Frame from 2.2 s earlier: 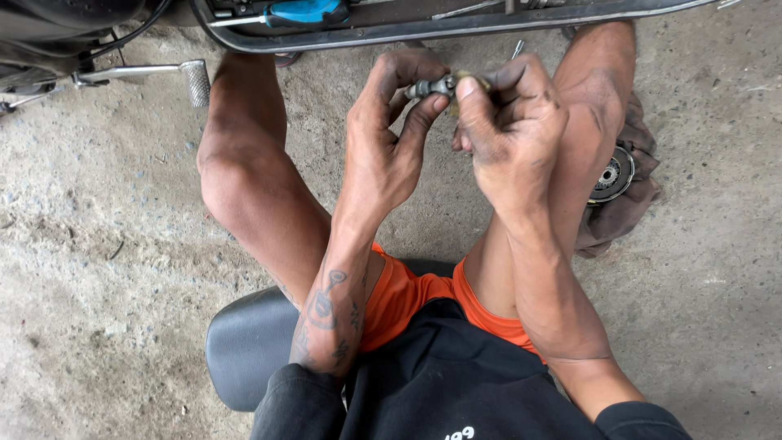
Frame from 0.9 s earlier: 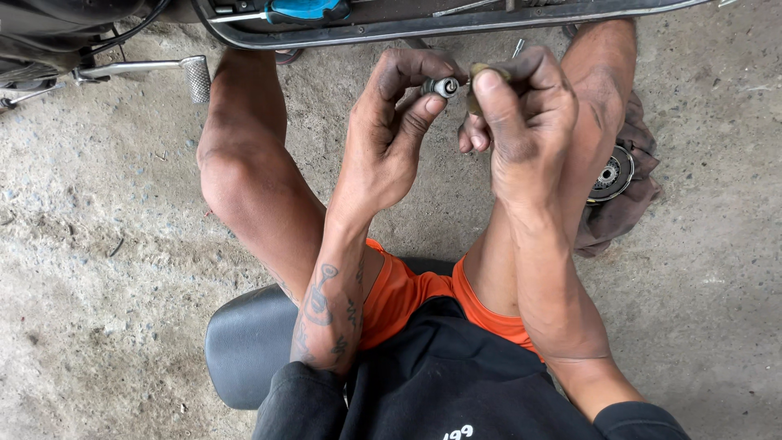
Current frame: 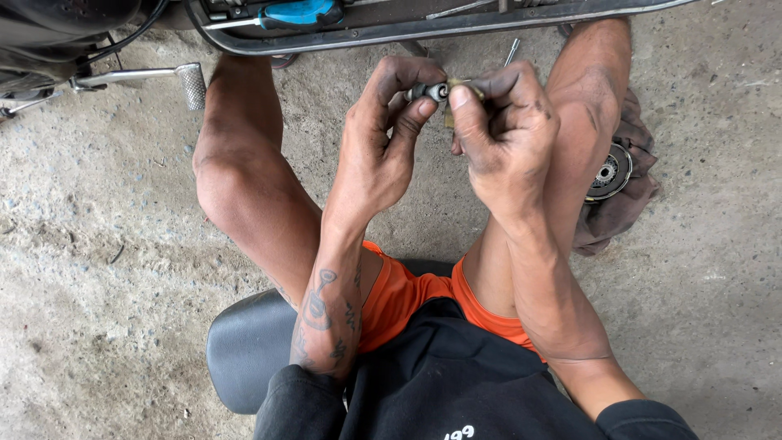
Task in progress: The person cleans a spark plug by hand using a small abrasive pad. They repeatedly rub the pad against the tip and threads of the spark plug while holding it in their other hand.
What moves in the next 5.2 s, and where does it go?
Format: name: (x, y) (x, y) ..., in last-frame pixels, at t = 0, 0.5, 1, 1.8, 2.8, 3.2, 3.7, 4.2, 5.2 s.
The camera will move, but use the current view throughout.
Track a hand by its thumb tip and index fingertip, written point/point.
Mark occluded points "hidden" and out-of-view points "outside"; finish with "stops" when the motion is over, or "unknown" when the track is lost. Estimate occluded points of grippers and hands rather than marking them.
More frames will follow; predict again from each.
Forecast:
metal spark plug: (429, 92) (424, 92) (426, 96) (423, 93) (419, 93) (420, 88) (445, 93) (431, 99) (426, 101)
small folded abrasive pad: (458, 95) (452, 93) (465, 98) (456, 95) (451, 94) (481, 86) (474, 89) (461, 94) (447, 103)
left hand: (427, 96)/(439, 82) (424, 96)/(433, 82) (425, 105)/(437, 90) (432, 98)/(432, 84) (425, 96)/(427, 90) (427, 104)/(434, 66) (445, 104)/(464, 74) (439, 103)/(440, 90) (421, 102)/(431, 83)
right hand: (459, 87)/(476, 101) (453, 85)/(474, 101) (476, 87)/(491, 108) (460, 86)/(475, 102) (451, 91)/(471, 100) (485, 83)/(497, 97) (480, 86)/(484, 92) (462, 92)/(476, 104) (449, 98)/(460, 106)

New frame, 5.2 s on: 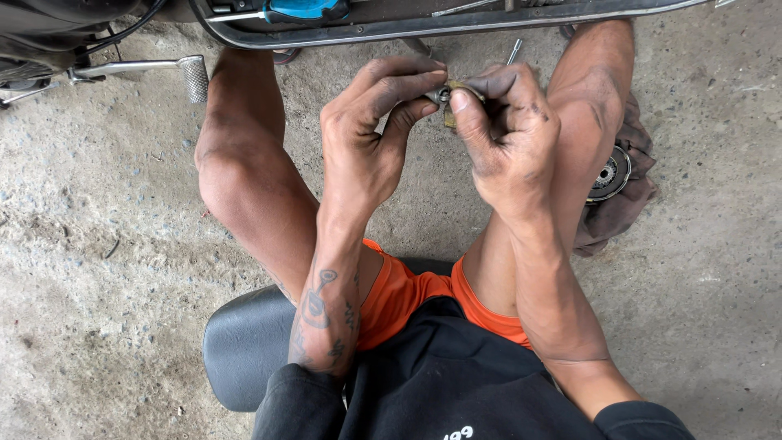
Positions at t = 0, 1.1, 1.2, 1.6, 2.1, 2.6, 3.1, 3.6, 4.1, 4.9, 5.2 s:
metal spark plug: (437, 95) (435, 96) (438, 98) (438, 103) (439, 102) (438, 96) (440, 97) (435, 94) (436, 100) (425, 82) (414, 111)
small folded abrasive pad: (457, 98) (469, 103) (471, 103) (467, 102) (462, 101) (481, 82) (468, 94) (460, 96) (457, 97) (493, 71) (475, 79)
left hand: (432, 96)/(443, 77) (444, 104)/(446, 86) (448, 107)/(447, 93) (448, 111)/(446, 98) (439, 104)/(446, 94) (449, 102)/(445, 87) (451, 101)/(444, 90) (446, 100)/(436, 90) (436, 104)/(446, 84) (432, 91)/(449, 69) (462, 101)/(453, 119)
right hand: (459, 93)/(470, 101) (471, 98)/(471, 98) (473, 96)/(477, 96) (467, 95)/(476, 103) (462, 94)/(471, 101) (484, 82)/(491, 84) (470, 91)/(484, 100) (464, 96)/(473, 92) (459, 92)/(462, 90) (492, 73)/(494, 65) (472, 83)/(473, 75)

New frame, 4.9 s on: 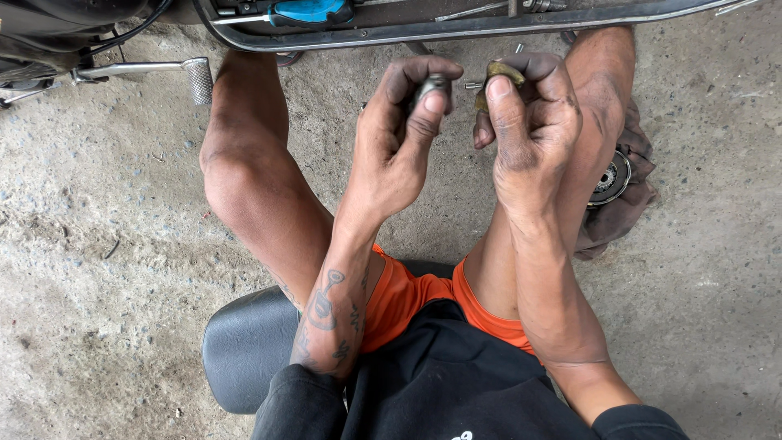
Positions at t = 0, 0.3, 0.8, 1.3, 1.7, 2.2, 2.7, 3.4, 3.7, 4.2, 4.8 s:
metal spark plug: (431, 87) (419, 115) (404, 107) (393, 101) (397, 102) (400, 101) (406, 105) (448, 99) (442, 95) (446, 103) (449, 97)
small folded abrasive pad: (497, 77) (480, 85) (455, 95) (446, 93) (450, 89) (452, 91) (452, 105) (471, 104) (471, 102) (466, 100) (508, 65)
left hand: (438, 96)/(455, 74) (467, 106)/(457, 123) (441, 96)/(439, 108) (434, 88)/(433, 101) (440, 91)/(435, 102) (446, 95)/(439, 101) (444, 94)/(443, 106) (451, 104)/(471, 69) (457, 107)/(461, 74) (452, 106)/(459, 80) (466, 109)/(469, 78)
right hand: (496, 79)/(498, 71) (476, 88)/(477, 80) (468, 89)/(459, 77) (453, 97)/(445, 84) (457, 96)/(459, 91) (451, 104)/(454, 97) (461, 101)/(461, 103) (479, 88)/(483, 100) (481, 89)/(485, 98) (471, 90)/(485, 107) (523, 58)/(513, 60)

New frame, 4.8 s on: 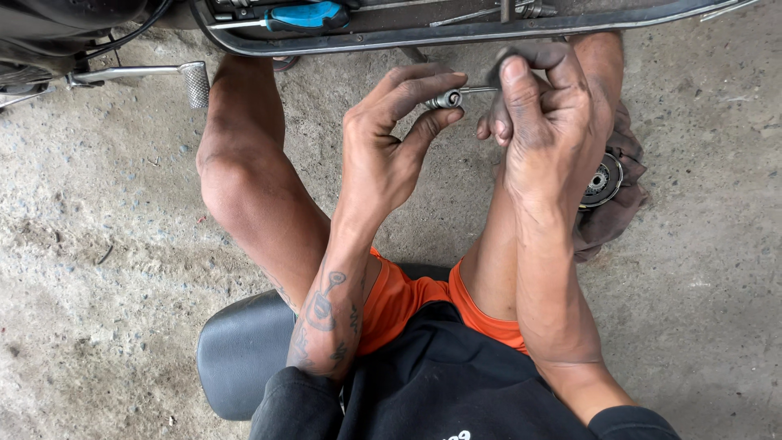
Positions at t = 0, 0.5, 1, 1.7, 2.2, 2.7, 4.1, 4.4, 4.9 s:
metal spark plug: (444, 99) (436, 96) (440, 100) (439, 102) (438, 99) (445, 100) (427, 104) (441, 100) (448, 102)
small folded abrasive pad: (501, 67) (466, 96) (462, 102) (460, 96) (464, 88) (488, 91) (465, 102) (467, 103) (475, 104)
left hand: (460, 110)/(463, 80) (447, 101)/(451, 73) (448, 103)/(455, 80) (450, 103)/(450, 83) (449, 103)/(450, 78) (462, 110)/(464, 77) (439, 110)/(437, 94) (443, 109)/(461, 88) (451, 108)/(459, 92)
right hand: (515, 61)/(506, 62) (473, 96)/(471, 65) (464, 102)/(470, 96) (466, 93)/(476, 99) (463, 88)/(473, 93) (501, 83)/(504, 86) (480, 95)/(477, 99) (477, 97)/(476, 98) (489, 93)/(498, 110)

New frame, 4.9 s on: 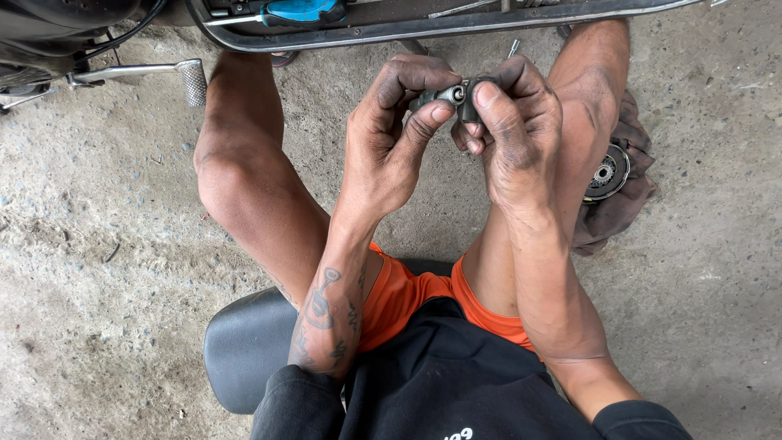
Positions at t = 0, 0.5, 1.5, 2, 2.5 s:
metal spark plug: (441, 97) (440, 92) (732, 356) (567, 145) (571, 108)
small folded abrasive pad: (472, 98) (465, 98) outside (657, 143) (619, 88)
left hand: (444, 103)/(454, 86) (441, 101)/(453, 84) (727, 398)/(706, 320) (561, 151)/(568, 133) (567, 103)/(569, 96)
right hand: (485, 86)/(495, 103) (475, 85)/(483, 96) outside (673, 142)/(672, 150) (622, 82)/(616, 94)

